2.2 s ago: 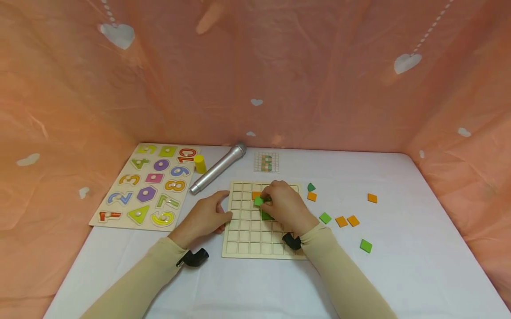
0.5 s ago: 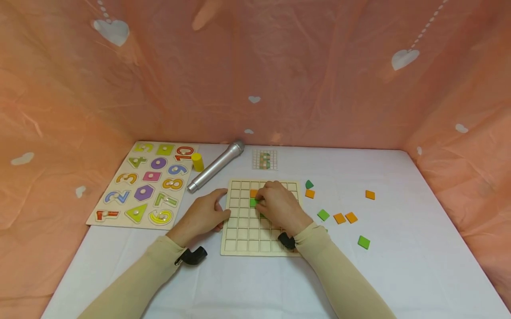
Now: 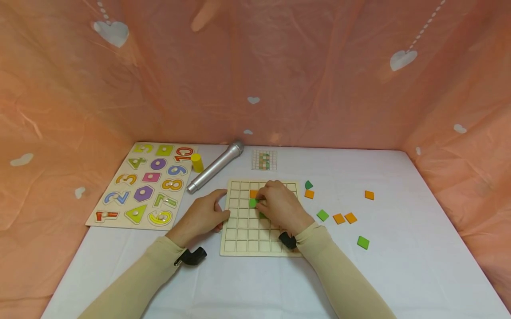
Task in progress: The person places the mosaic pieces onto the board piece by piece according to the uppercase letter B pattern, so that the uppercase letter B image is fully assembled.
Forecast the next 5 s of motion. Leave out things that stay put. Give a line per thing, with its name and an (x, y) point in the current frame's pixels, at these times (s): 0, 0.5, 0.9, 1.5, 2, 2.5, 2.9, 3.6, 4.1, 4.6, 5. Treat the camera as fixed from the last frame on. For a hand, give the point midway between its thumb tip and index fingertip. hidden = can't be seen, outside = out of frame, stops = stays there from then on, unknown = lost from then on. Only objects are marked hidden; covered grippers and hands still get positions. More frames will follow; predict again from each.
orange square tile: (350, 218) (350, 218) (350, 218) (350, 218) (352, 217) (341, 208) (295, 200) (256, 208) (253, 211) stops
right hand: (254, 203) (262, 202) (305, 203) (342, 215) (352, 220) (339, 212) (296, 202) (256, 211) (253, 214) stops

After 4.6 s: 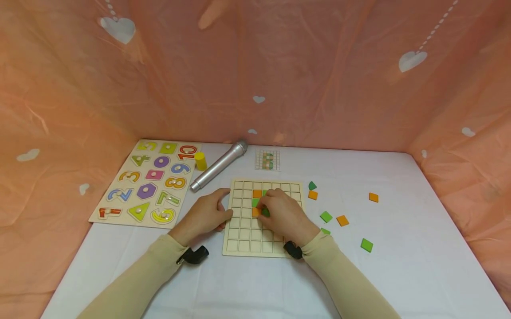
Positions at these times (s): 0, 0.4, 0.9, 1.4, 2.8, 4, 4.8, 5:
light green square tile: (326, 216) (326, 216) (326, 216) (326, 216) (324, 213) (260, 219) (257, 223) (257, 223)
right hand: (256, 215) (256, 215) (256, 215) (257, 215) (325, 217) (261, 221) (258, 224) (258, 224)

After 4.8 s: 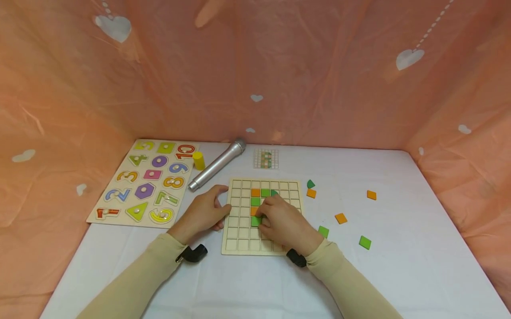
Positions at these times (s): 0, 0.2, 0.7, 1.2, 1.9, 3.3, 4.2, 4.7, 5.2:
orange square tile: (341, 218) (341, 218) (341, 218) (341, 218) hidden (327, 213) (269, 219) stops
right hand: (257, 223) (257, 223) (256, 223) (256, 223) (307, 216) (325, 215) (267, 221) stops

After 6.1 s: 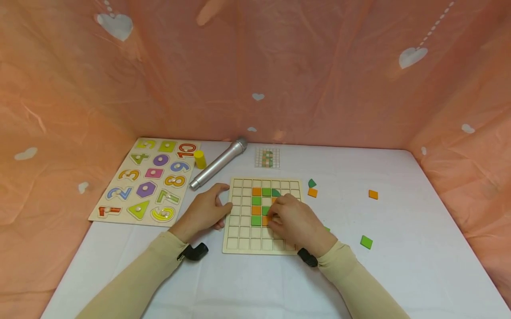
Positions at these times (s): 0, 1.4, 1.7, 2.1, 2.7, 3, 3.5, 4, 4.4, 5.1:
dark green quarter-circle tile: (311, 183) (311, 183) (311, 183) (311, 183) (316, 185) (319, 189) (323, 191) (296, 206) (278, 219) (276, 221)
right hand: (266, 222) (325, 231) (321, 222) (316, 193) (316, 186) (319, 192) (319, 193) (293, 209) (275, 223) (276, 224)

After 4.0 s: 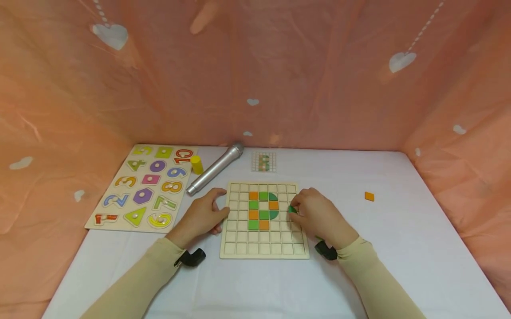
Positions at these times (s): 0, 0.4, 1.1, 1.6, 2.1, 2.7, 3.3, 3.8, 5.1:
dark green quarter-circle tile: (292, 209) (275, 223) stops
right hand: (290, 212) (272, 227) (273, 228) (273, 228) (272, 228) (300, 223) (321, 236) (322, 237) (364, 196)

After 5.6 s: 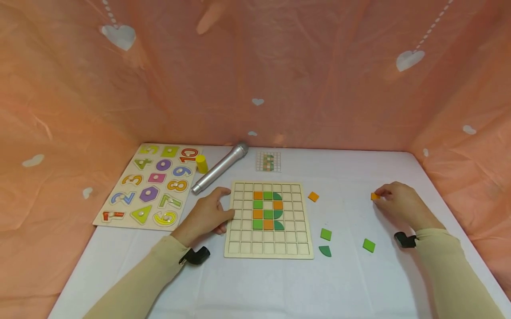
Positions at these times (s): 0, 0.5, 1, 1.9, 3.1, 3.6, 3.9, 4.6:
orange square tile: (374, 196) (328, 201) (271, 219) (259, 234) stops
right hand: (373, 199) (326, 203) (270, 222) (256, 238) (258, 235) (304, 231) (324, 236) (323, 235)

